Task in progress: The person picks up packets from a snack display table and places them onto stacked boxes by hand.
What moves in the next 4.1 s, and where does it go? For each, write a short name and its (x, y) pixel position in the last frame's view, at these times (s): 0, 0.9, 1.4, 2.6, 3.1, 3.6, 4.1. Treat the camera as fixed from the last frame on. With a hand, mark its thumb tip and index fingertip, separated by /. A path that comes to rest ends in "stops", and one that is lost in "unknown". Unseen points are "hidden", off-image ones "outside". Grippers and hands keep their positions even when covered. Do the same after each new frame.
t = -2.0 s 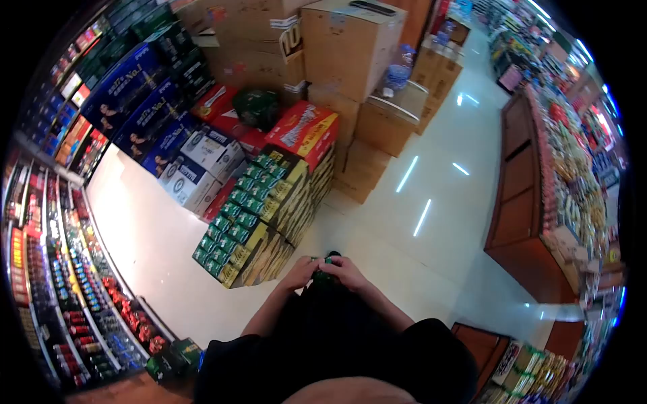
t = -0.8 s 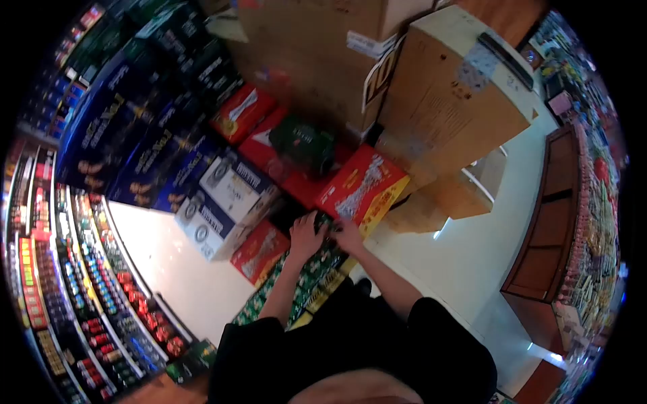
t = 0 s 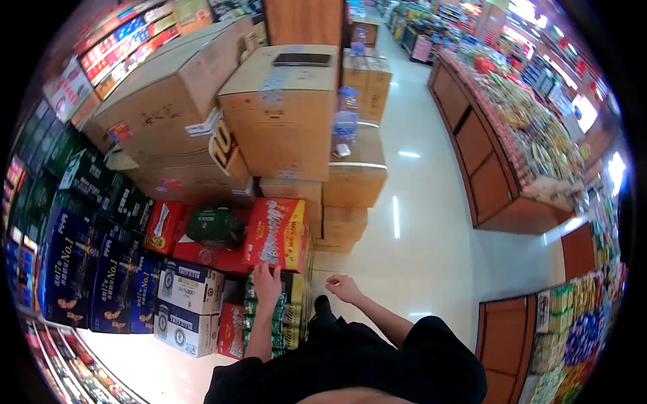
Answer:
left hand: (278, 267)/(268, 262) outside outside unknown
right hand: (327, 285)/(328, 281) (445, 396)/(445, 393) outside outside unknown

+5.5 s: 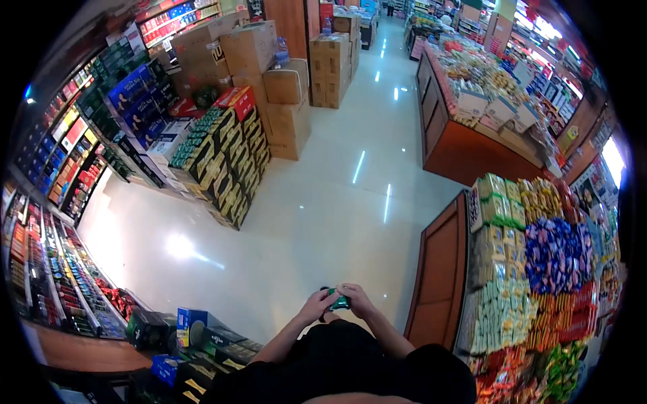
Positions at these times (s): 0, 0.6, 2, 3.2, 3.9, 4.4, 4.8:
small green snack packet: (338, 298) (293, 202) (229, 99) (220, 104) (229, 104) (264, 107) (295, 137)
left hand: (336, 293)/(336, 301) (291, 199)/(295, 199) (227, 98)/(232, 103) (222, 103)/(225, 104) (226, 108)/(226, 104) (258, 107)/(257, 111) (292, 136)/(287, 144)
right hand: (339, 288)/(337, 293) (291, 187)/(289, 196) (231, 96)/(233, 99) (223, 105)/(226, 105) (228, 105)/(231, 105) (265, 106)/(268, 107) (295, 138)/(301, 137)

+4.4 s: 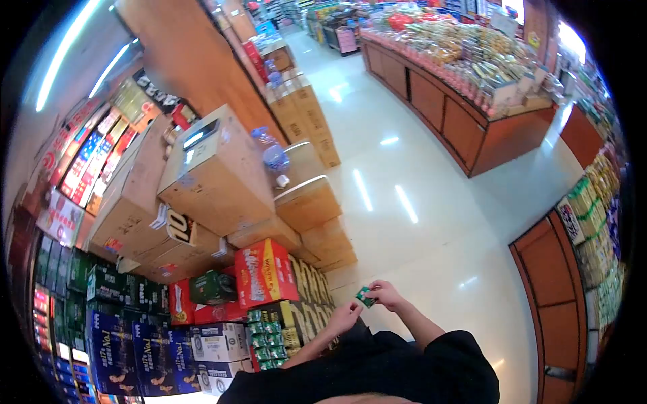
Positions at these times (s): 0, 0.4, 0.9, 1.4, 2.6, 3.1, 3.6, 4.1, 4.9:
small green snack packet: (365, 296) (474, 331) (530, 343) (581, 330) hidden hidden hidden hidden hidden
left hand: (360, 306)/(356, 307) (475, 335)/(464, 341) (531, 348)/(519, 347) (580, 332)/(574, 331) unknown
right hand: (366, 295)/(368, 290) (477, 333)/(481, 325) (533, 346)/(535, 338) (585, 332)/(585, 330) unknown

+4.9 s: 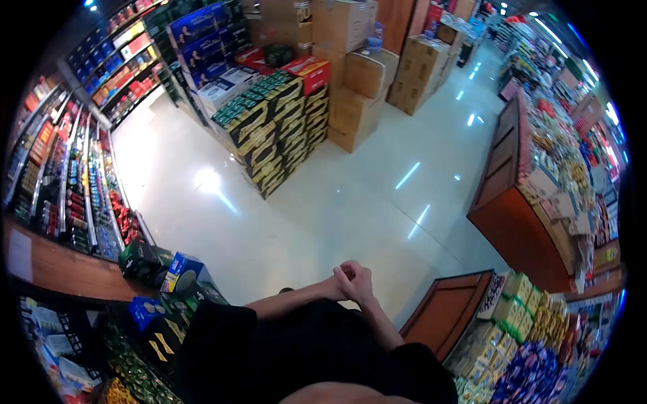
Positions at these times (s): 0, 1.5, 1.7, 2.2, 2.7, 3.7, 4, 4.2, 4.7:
small green snack packet: hidden (280, 71) (280, 71) (281, 69) (287, 81) (393, 213) (416, 279) (417, 319) outside
left hand: (358, 296)/(361, 287) (294, 80)/(292, 85) (290, 67)/(285, 71) (288, 65)/(281, 66) (288, 75)/(289, 82) (394, 210)/(387, 210) (422, 278)/(413, 272) (422, 320)/(411, 313) outside/(396, 403)
right hand: (336, 269)/(343, 267) (281, 75)/(282, 76) (286, 64)/(286, 64) (282, 69)/(283, 71) (286, 76)/(283, 79) (393, 212)/(391, 216) (418, 283)/(414, 293) (419, 324)/(414, 334) outside

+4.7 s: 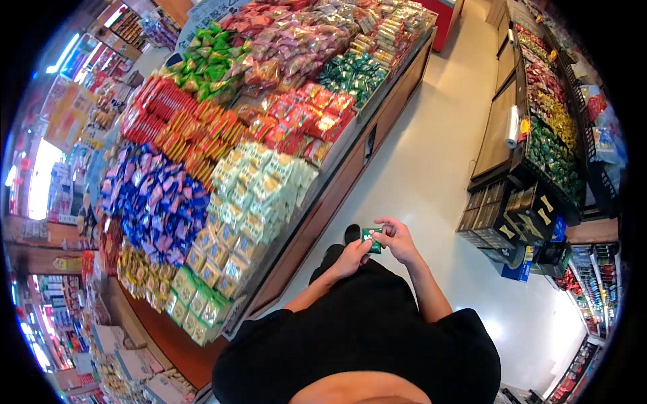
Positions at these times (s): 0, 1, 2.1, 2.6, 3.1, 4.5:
small green snack packet: (372, 239) (357, 77) (356, 84) hidden hidden hidden
left hand: (369, 241)/(377, 249) (355, 73)/(360, 80) (290, 32)/(293, 29) (269, 21)/outside outside outside
right hand: (376, 235)/(376, 223) (358, 70)/(360, 71) (355, 82)/(357, 77) (422, 197)/(427, 196) (438, 294)/(443, 295) outside

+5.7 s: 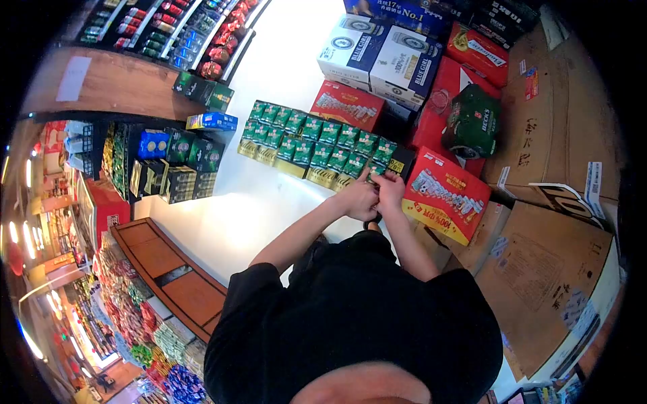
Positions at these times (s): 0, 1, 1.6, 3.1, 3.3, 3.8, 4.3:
small green snack packet: (375, 173) (204, 276) (166, 294) (132, 299) (129, 298) (132, 297) hidden
left hand: (372, 211)/(368, 206) (220, 299)/(218, 297) (174, 301)/(173, 300) (134, 302)/(134, 302) (131, 300)/(131, 301) (132, 298)/(133, 299) (129, 296)/(129, 296)
right hand: (375, 174)/(385, 172) (206, 274)/(204, 265) (167, 292)/(166, 288) (130, 298)/(130, 297) (128, 297)/(129, 296) (132, 296)/(132, 294) (125, 299)/(128, 298)

